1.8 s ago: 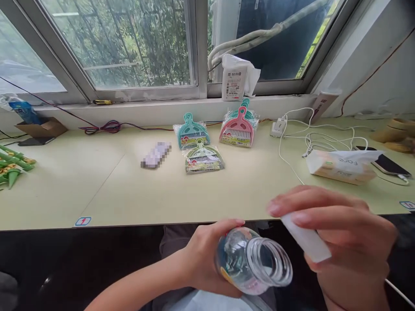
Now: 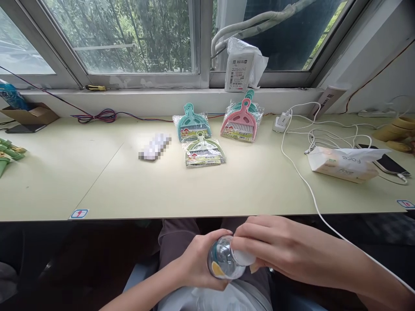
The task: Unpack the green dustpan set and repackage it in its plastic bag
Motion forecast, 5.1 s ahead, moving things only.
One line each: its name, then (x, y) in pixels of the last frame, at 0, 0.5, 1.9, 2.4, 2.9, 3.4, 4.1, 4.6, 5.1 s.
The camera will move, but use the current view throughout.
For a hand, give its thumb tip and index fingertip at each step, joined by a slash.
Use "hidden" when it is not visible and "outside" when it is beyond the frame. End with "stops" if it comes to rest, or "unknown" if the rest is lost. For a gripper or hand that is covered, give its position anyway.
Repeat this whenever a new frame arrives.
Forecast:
clear plastic drink bottle: (226, 258) (227, 268) (218, 259) (219, 252) (222, 247) (223, 246) (223, 279) (197, 254) (107, 123)
white bottle cap: (244, 255) hidden (235, 244) (240, 235) (238, 232) hidden hidden (211, 233) (82, 92)
left hand: (226, 286)/(231, 233) (228, 298)/(235, 245) (221, 293)/(228, 236) (224, 278)/(226, 224) (229, 273)/(228, 222) (230, 263)/(230, 219) outside/(237, 257) (211, 286)/(209, 233) (125, 119)/(88, 108)
right hand: (247, 254)/(237, 251) (241, 274)/(243, 256) (251, 288)/(240, 266) (245, 252)/(220, 233) (252, 270)/(218, 222) (231, 235)/(236, 231) (242, 287)/(238, 268) (226, 229)/(222, 216) (212, 167)/(220, 150)

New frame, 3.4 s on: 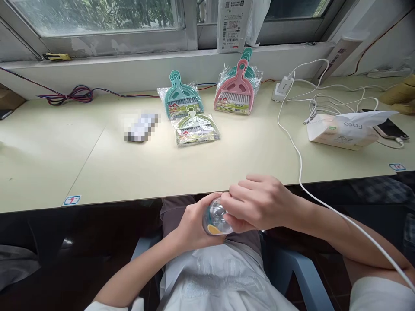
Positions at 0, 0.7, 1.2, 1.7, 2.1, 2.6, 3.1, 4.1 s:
clear plastic drink bottle: (217, 219) (217, 245) (192, 227) (69, 99) (99, 105) (106, 102) stops
white bottle cap: hidden hidden (201, 210) (15, 52) (67, 71) (73, 62) stops
green dustpan set in plastic bag: (196, 129) (196, 129) (196, 129) (196, 129) (195, 128) (192, 128) (191, 126) (178, 95)
left hand: (222, 233)/(222, 195) (218, 279)/(229, 227) (205, 253)/(202, 209) (91, 92)/(36, 78) (110, 99)/(78, 88) (105, 96)/(83, 91) (183, 140)/(183, 130) unknown
right hand: (220, 210)/(227, 205) (232, 254)/(230, 237) (217, 205)/(213, 192) (204, 145)/(212, 125) (206, 138)/(213, 123) (204, 134)/(210, 122) (205, 133)/(207, 120) (190, 105)/(198, 92)

